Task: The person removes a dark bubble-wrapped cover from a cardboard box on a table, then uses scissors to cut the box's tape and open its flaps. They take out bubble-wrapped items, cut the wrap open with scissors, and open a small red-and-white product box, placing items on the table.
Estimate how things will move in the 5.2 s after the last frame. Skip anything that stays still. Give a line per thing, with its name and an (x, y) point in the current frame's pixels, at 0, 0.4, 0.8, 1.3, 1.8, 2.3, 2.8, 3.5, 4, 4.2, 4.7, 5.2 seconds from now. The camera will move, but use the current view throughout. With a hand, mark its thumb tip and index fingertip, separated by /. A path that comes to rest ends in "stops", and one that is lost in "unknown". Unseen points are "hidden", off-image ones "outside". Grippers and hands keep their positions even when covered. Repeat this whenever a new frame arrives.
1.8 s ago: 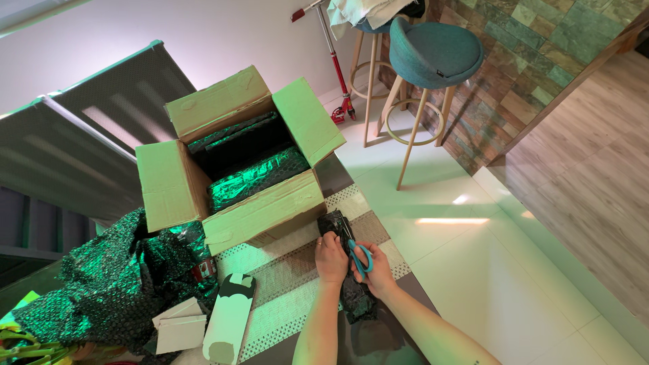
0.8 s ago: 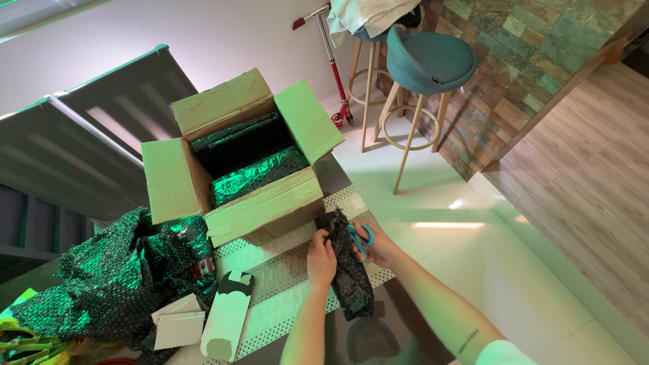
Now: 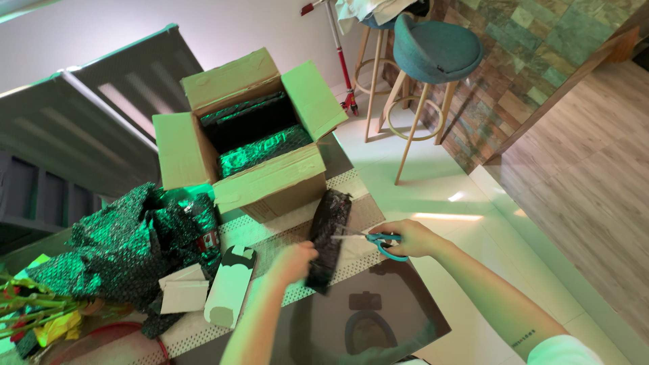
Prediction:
blue-handled scissors: (373, 239) (326, 255) (304, 254) (298, 264) (332, 281) (347, 260) (344, 267) stops
black bubble wrap sheet: (329, 238) (316, 234) (309, 238) (308, 243) (309, 239) (318, 234) (322, 231) (307, 227) (305, 232) (307, 233) (309, 232) (294, 236)
left hand: (305, 267)/(311, 260) (281, 268)/(291, 266) (282, 273)/(290, 268) (283, 271)/(289, 264) (279, 250)/(274, 233) (323, 212)/(322, 195) (317, 212)/(316, 205) (302, 235)/(294, 227) (284, 227)/(284, 220) (287, 224)/(285, 224) (301, 223)/(299, 223) (241, 238)/(244, 231)
right hand: (387, 251)/(373, 233) (353, 258)/(332, 248) (334, 249)/(314, 248) (320, 252)/(316, 256) (359, 278)/(341, 268) (360, 265)/(347, 262) (328, 237)/(349, 213) (308, 233)/(303, 197) (303, 229)/(299, 204) (306, 226)/(304, 196) (310, 217)/(305, 209) (320, 208)/(315, 204)

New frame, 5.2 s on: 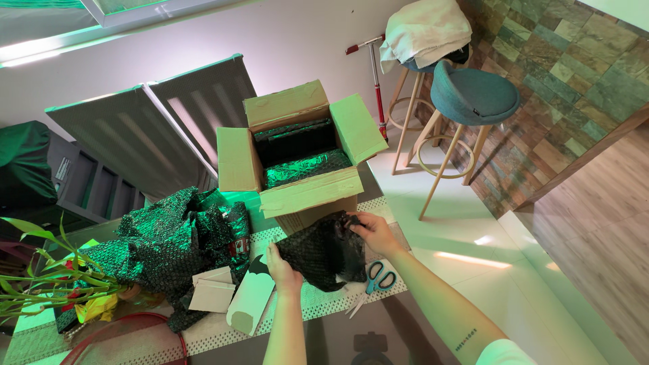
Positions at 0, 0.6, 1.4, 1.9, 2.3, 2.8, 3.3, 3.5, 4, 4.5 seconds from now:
black bubble wrap sheet: (322, 251) (310, 254) (316, 270) (323, 267) (303, 269) (306, 287) (300, 275) (299, 270) (271, 292) (206, 322)
red-and-white carton with white cap: hidden hidden hidden (335, 246) (332, 246) (328, 247) (324, 245) (323, 253) (228, 288) (132, 324)
left hand: (272, 247)/(275, 240) (252, 252)/(261, 247) (315, 262)/(310, 228) (320, 254)/(321, 233) (277, 247)/(280, 233) (321, 263)/(314, 250) (336, 260)/(315, 232) (336, 268)/(312, 241) (233, 299)/(192, 283) (126, 342)/(64, 363)
right hand: (352, 227)/(347, 223) (338, 253)/(336, 221) (357, 250)/(322, 245) (346, 251)/(349, 203) (350, 259)/(330, 223) (349, 254)/(331, 226) (347, 243)/(350, 236) (359, 228)/(367, 227) (308, 251)/(308, 244) (267, 252)/(260, 242)

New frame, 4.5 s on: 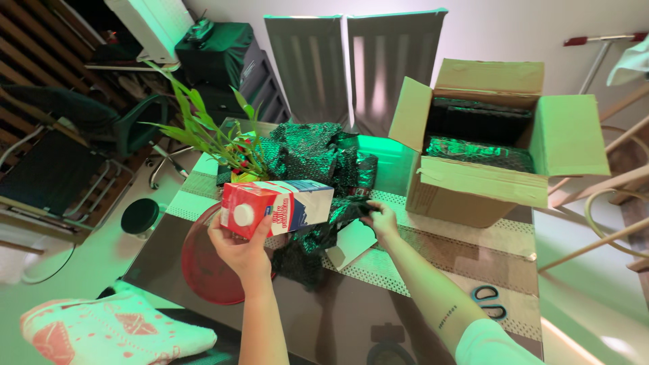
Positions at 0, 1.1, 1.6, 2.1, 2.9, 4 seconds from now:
blue-handled scissors: hidden (465, 295) (472, 296) (511, 311) (513, 281) (531, 287)
black bubble wrap sheet: (312, 238) (338, 248) stops
red-and-white carton with white cap: (276, 208) (444, 236) (450, 244) (453, 238) stops
left hand: (269, 219)/(228, 210) (455, 249)/(432, 214) (429, 248)/(461, 219) (461, 253)/(445, 206) (460, 253)/(444, 212) (457, 248)/(452, 207)
right hand: (369, 210)/(367, 198) (473, 302)/(461, 281) (467, 305)/(460, 293) (487, 330)/(494, 308) (488, 279)/(486, 294) (508, 286)/(500, 289)

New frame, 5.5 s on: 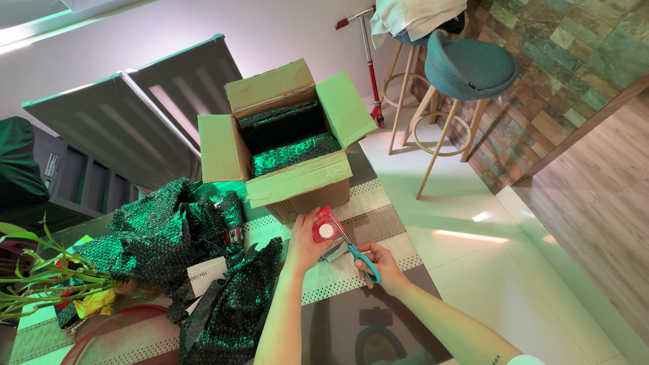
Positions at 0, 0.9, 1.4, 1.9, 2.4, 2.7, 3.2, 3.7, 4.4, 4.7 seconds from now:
blue-handled scissors: (354, 250) (365, 254) (362, 262) stops
left hand: (332, 243)/(317, 208) (323, 243)/(326, 207) (329, 242)/(321, 207) (329, 243)/(324, 208) (330, 243)/(327, 218) (323, 235)/(319, 227) (321, 229)/(320, 228) (317, 226)/(317, 224) (317, 221)/(317, 219) (319, 221)/(317, 218)
right hand: (356, 262)/(356, 254) (379, 264)/(370, 248) (340, 233)/(340, 220) (335, 226)/(330, 217) (331, 229)/(330, 223) (331, 229)/(328, 225) (336, 237)/(330, 232) (337, 237)/(329, 231) (335, 233)/(329, 226) (334, 232)/(330, 227)

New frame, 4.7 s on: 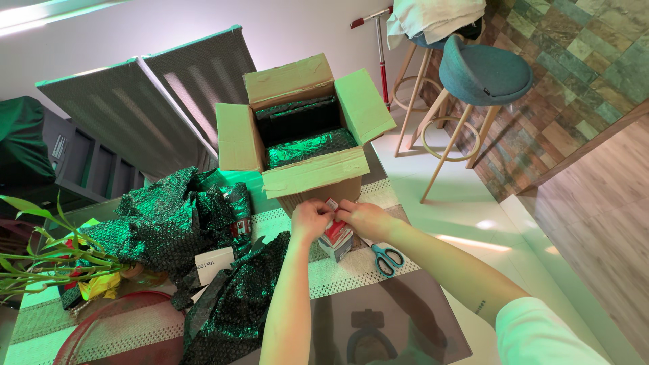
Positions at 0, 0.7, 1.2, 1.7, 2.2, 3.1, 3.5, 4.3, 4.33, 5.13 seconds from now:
strip of clear tape: hidden hidden hidden hidden hidden (341, 226) (347, 234) (323, 231) (319, 233) (237, 299)
left hand: (331, 215)/(329, 212) (331, 213)/(330, 211) (332, 212)/(329, 208) (333, 211)/(330, 209) (332, 208)/(329, 207) (321, 203)/(319, 203) (318, 203)/(315, 203) (303, 214)/(320, 217) (303, 223)/(316, 222) (251, 297)/(236, 296)
right hand: (346, 227)/(342, 221) (348, 224)/(345, 220) (349, 221)/(345, 216) (347, 224)/(341, 215) (346, 223)/(344, 218) (348, 242)/(351, 237) (363, 255)/(363, 251) (339, 236)/(340, 232) (334, 238)/(334, 234) (293, 285)/(287, 276)

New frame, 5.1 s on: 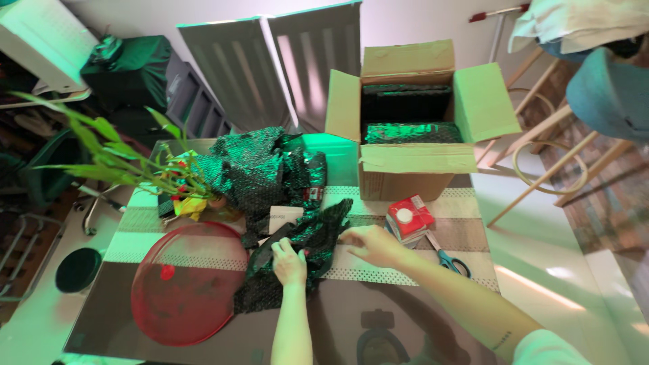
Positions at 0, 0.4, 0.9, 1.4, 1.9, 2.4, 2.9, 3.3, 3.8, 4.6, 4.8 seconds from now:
blue-handled scissors: (444, 257) (441, 253) (444, 252) (456, 254) (441, 246) (430, 236) (451, 249) (446, 258) (474, 259) hidden hidden
red-and-white carton with white cap: (409, 220) (409, 220) (415, 217) (411, 216) (411, 215) (414, 214) (421, 217) (420, 220) (413, 219) stops
strip of clear tape: (296, 246) (304, 246) (319, 246) stops
strip of clear tape: hidden hidden hidden hidden hidden hidden hidden hidden (386, 207) (379, 213) (378, 218)
left hand: (303, 250)/(291, 244) (334, 217)/(329, 205) (412, 215)/(412, 201) (408, 211)/(403, 209) (408, 212)/(406, 210) (410, 214)/(409, 212) (418, 218)/(415, 212) (416, 214)/(414, 213) (382, 202)/(381, 205) (375, 209)/(379, 210) (371, 211)/(377, 212)
right hand: (351, 253)/(347, 242) (443, 265)/(442, 259) (449, 264)/(451, 256) (454, 271)/(459, 250) (441, 256)/(432, 251) (428, 246)/(425, 237) (462, 265)/(442, 246) (447, 272)/(450, 255) (414, 226)/(422, 204) (403, 232)/(414, 191) (402, 232)/(416, 192)

